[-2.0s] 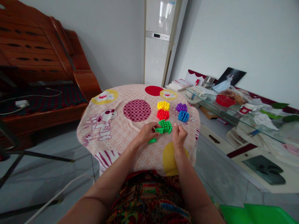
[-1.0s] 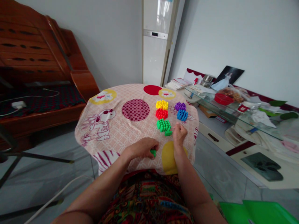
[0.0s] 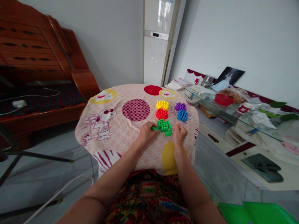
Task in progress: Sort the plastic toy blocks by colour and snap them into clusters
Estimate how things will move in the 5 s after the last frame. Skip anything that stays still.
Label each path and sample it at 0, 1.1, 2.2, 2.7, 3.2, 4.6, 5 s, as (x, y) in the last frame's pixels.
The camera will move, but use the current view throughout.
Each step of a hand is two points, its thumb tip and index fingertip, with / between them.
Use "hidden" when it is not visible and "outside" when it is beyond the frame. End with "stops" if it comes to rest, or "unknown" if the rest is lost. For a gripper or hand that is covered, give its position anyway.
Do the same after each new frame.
green block cluster: (164, 126) (164, 126) (164, 126) (164, 126) (164, 126) (164, 126) (157, 121)
blue block cluster: (183, 116) (183, 116) (183, 116) (183, 116) (183, 116) (183, 116) (175, 115)
left hand: (157, 131)/(156, 128) (167, 136)/(168, 134) (162, 133)/(162, 134) (169, 139)/(169, 137) (164, 132)/(166, 131) (166, 139)/(169, 139) (161, 129)/(164, 124)
right hand: (178, 123)/(174, 129) (178, 123)/(174, 129) (178, 123)/(174, 129) (178, 123)/(173, 128) (178, 123)/(173, 129) (186, 118)/(183, 120) (174, 111)/(177, 109)

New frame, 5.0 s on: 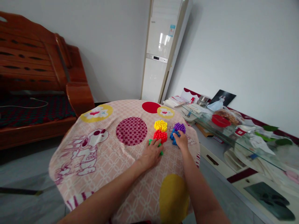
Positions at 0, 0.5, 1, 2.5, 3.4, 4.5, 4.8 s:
green block cluster: (156, 146) (128, 129) (128, 129) hidden hidden hidden hidden
red block cluster: (160, 136) (139, 126) (139, 126) hidden hidden hidden hidden
blue block cluster: (175, 137) (135, 141) (134, 143) hidden hidden hidden hidden
yellow block cluster: (161, 126) (159, 125) (162, 127) (149, 132) hidden hidden hidden
purple block cluster: (180, 128) (180, 128) (172, 128) (157, 141) hidden hidden hidden
pile of mixed-colour blocks: hidden hidden hidden (140, 136) (130, 139) (127, 139) (126, 140)
left hand: (160, 156)/(164, 149) (125, 132)/(122, 124) (128, 133)/(122, 127) (142, 153)/(147, 141) (120, 123)/(120, 120) (117, 120)/(118, 118) (117, 120)/(118, 119)
right hand: (174, 133)/(177, 131) (159, 124)/(159, 120) (171, 122)/(173, 121) (146, 127)/(143, 123) (139, 132)/(138, 129) (146, 135)/(145, 131) (133, 149)/(136, 139)

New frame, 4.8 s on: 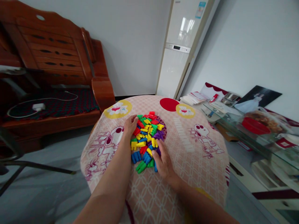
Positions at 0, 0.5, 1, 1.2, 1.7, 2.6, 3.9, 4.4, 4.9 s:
yellow toy block piece: (161, 127) (160, 127) (169, 128) (173, 126) (200, 125) (201, 127) (197, 126) (194, 126) (194, 125)
left hand: (137, 118)/(138, 116) (138, 118)/(138, 117) (138, 119)/(138, 118) (138, 119)/(137, 118) (138, 119)/(137, 118) (142, 121)/(142, 120) (146, 118)/(145, 118) stops
right hand: (155, 152)/(157, 140) (160, 129)/(159, 124) (169, 129)/(168, 127) (173, 129)/(171, 125) (200, 125)/(199, 123) (180, 123)/(178, 121) (198, 127)/(197, 129) (196, 128)/(195, 129) (197, 126)/(196, 127)

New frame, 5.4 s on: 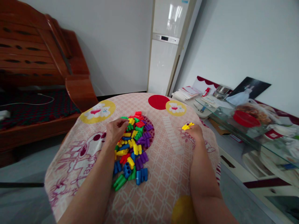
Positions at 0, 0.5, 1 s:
left hand: (128, 123)/(129, 122) (126, 122)/(127, 120) (130, 128)/(135, 123)
right hand: (186, 130)/(187, 132) (189, 128)/(193, 129) (180, 122)/(181, 126)

